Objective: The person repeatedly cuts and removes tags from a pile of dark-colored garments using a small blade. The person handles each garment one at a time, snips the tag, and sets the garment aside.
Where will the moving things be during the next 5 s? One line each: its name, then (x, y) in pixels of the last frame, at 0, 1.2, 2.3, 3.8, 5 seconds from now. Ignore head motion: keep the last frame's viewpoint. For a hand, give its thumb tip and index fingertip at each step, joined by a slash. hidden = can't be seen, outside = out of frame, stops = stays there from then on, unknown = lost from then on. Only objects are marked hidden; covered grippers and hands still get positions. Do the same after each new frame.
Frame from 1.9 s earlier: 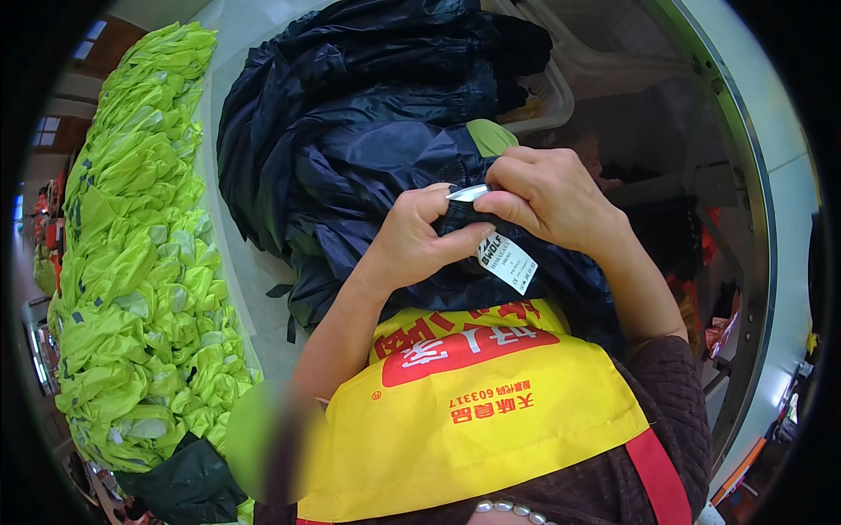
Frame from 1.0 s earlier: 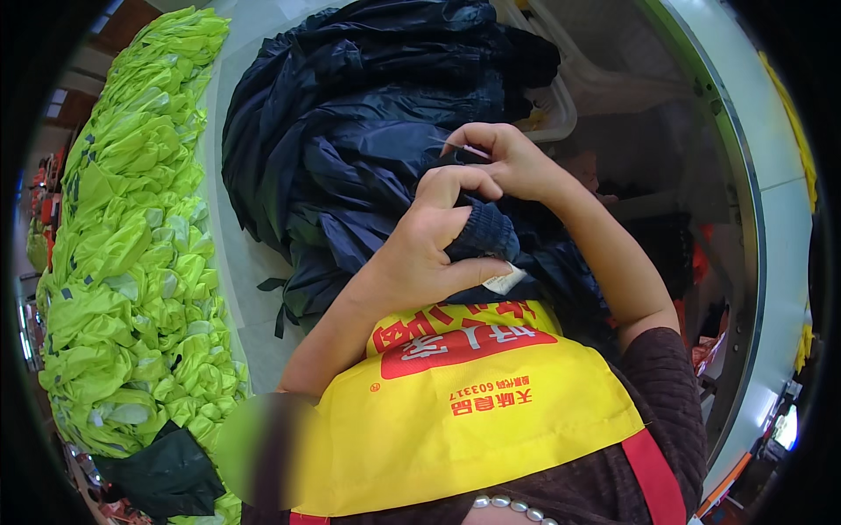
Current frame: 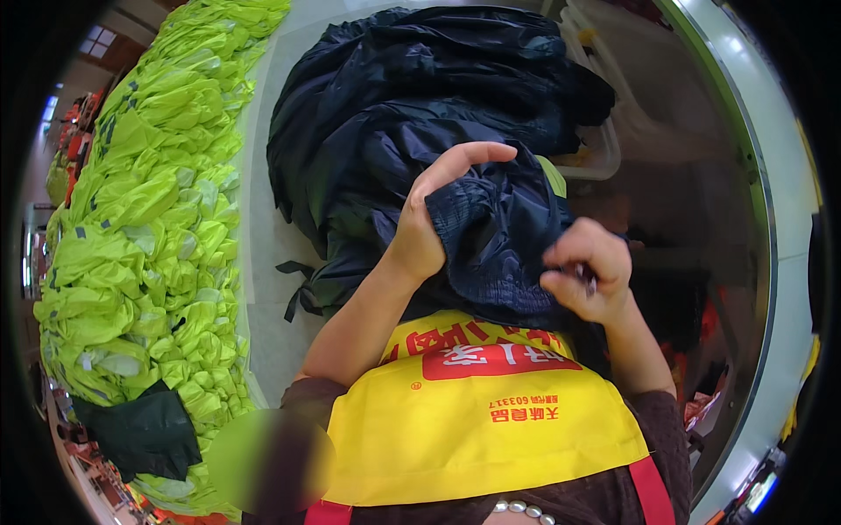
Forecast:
small thread snips: (581, 274) (540, 218) (592, 214) (612, 244) (556, 308)
navy rain pants: (473, 223) (461, 207) (484, 195) (503, 237) (483, 214)
left hand: (469, 175)/(501, 157) (515, 198)/(534, 192) (507, 222)/(522, 170) (410, 319)/(430, 251) (521, 282)/(508, 264)
right hand: (537, 293)/(549, 261) (535, 245)/(542, 208) (582, 221)/(585, 197) (585, 251)/(591, 238) (557, 320)/(548, 286)

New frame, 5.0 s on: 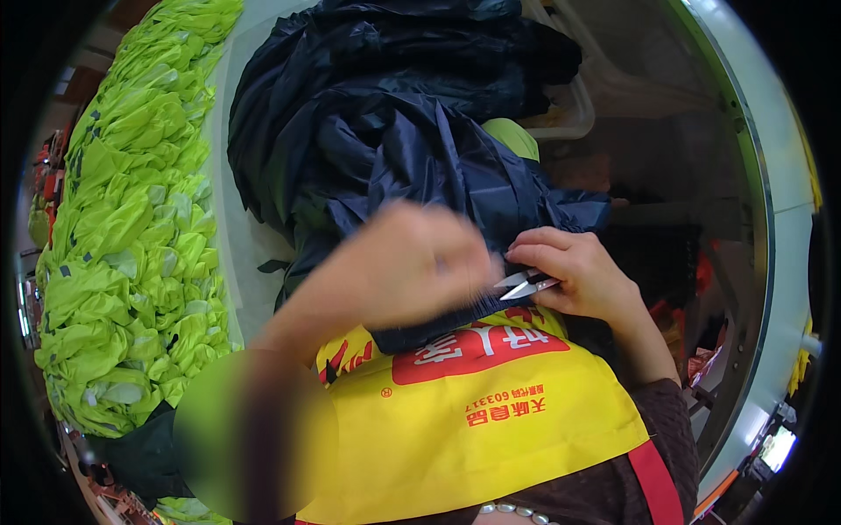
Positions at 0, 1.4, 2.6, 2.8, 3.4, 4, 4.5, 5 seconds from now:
small thread snips: (531, 282) (584, 221) (621, 184) (631, 181) (658, 184) (667, 194) (652, 202) (575, 227)
navy rain pants: (434, 190) (462, 200) (518, 161) (527, 142) (492, 156) (480, 219) (483, 231) (483, 225)
left hand: (483, 261)/(468, 242) (348, 147)/(386, 123) (472, 87)/(481, 109) (477, 61)/(471, 62) (359, 166)/(357, 130) (330, 293)/(326, 296) (495, 209)/(480, 185) (514, 195)/(509, 211)
right hand: (534, 294)/(518, 259) (572, 234)/(564, 224) (598, 193)/(600, 191) (610, 181)/(613, 190) (636, 180)/(642, 189) (647, 195)/(642, 193) (635, 204)/(629, 202) (545, 234)/(549, 205)

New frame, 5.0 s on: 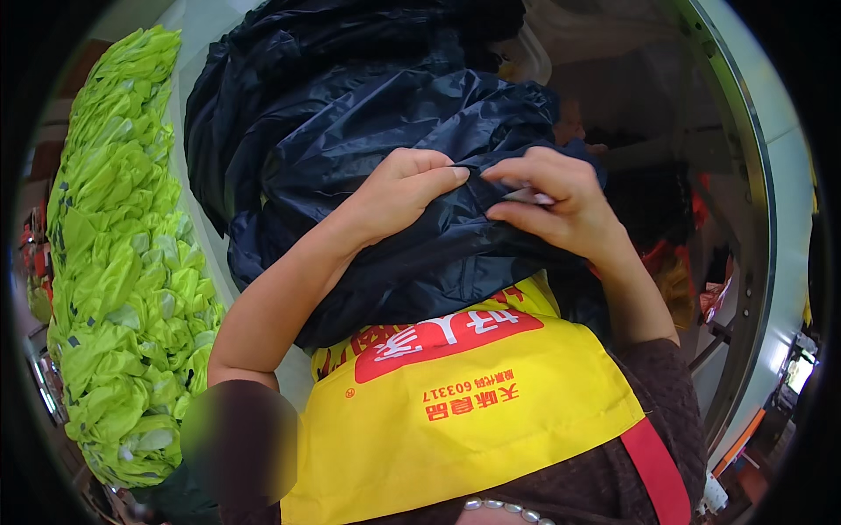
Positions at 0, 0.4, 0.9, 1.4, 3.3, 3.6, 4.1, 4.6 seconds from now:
small thread snips: (532, 197) (515, 204) (377, 100) (453, 156) (399, 96) (397, 114) (427, 61) (462, 35)
navy rain pants: (427, 217) (372, 188) (386, 224) (369, 229) (402, 239) stops
navy rain pants: (328, 55) (328, 55) (328, 55) (328, 55) (287, 138) (281, 129) (303, 128) (304, 148)
left hand: (460, 174)/(461, 191) (467, 187)/(466, 201) (351, 200)/(348, 201) (255, 95)/(246, 85) (308, 97)/(290, 99) (360, 72)/(307, 82) (309, 97)/(315, 79) (336, 228)/(381, 193)
right hand: (500, 211)/(496, 179) (487, 204)/(487, 197) (377, 108)/(376, 104) (447, 160)/(458, 163) (390, 111)/(391, 103) (387, 135)/(384, 136) (403, 78)/(401, 77) (433, 62)/(414, 46)

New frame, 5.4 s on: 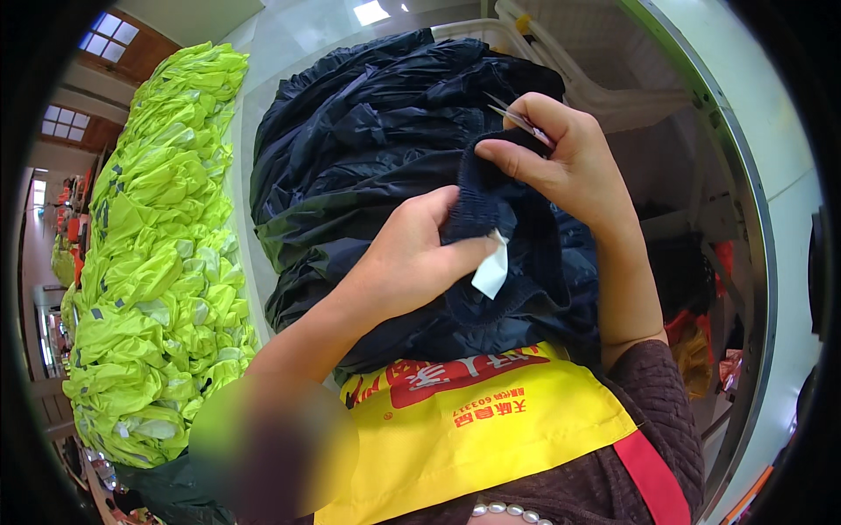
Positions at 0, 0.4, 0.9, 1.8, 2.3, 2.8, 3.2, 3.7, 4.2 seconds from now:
small thread snips: (526, 125) (535, 111) (468, 151) (507, 180) (497, 176) (486, 201) (479, 219) (467, 227) (479, 206)
navy rain pants: (420, 223) (417, 234) (391, 253) (374, 250) stops
left hand: (495, 249)/(487, 223) (469, 265)/(466, 246) (464, 260)/(454, 245) (466, 231)/(447, 227) (460, 232)/(461, 220) (447, 234)/(446, 225) (449, 242)/(449, 226) (459, 251)/(460, 234) (459, 252)/(458, 242)
right hand: (484, 154)/(509, 131) (492, 161)/(516, 129) (447, 180)/(459, 176) (454, 202)/(439, 189) (458, 204)/(440, 168) (518, 160)/(497, 169) (484, 227)/(480, 219) (472, 235)/(469, 230) (487, 214)/(481, 211)

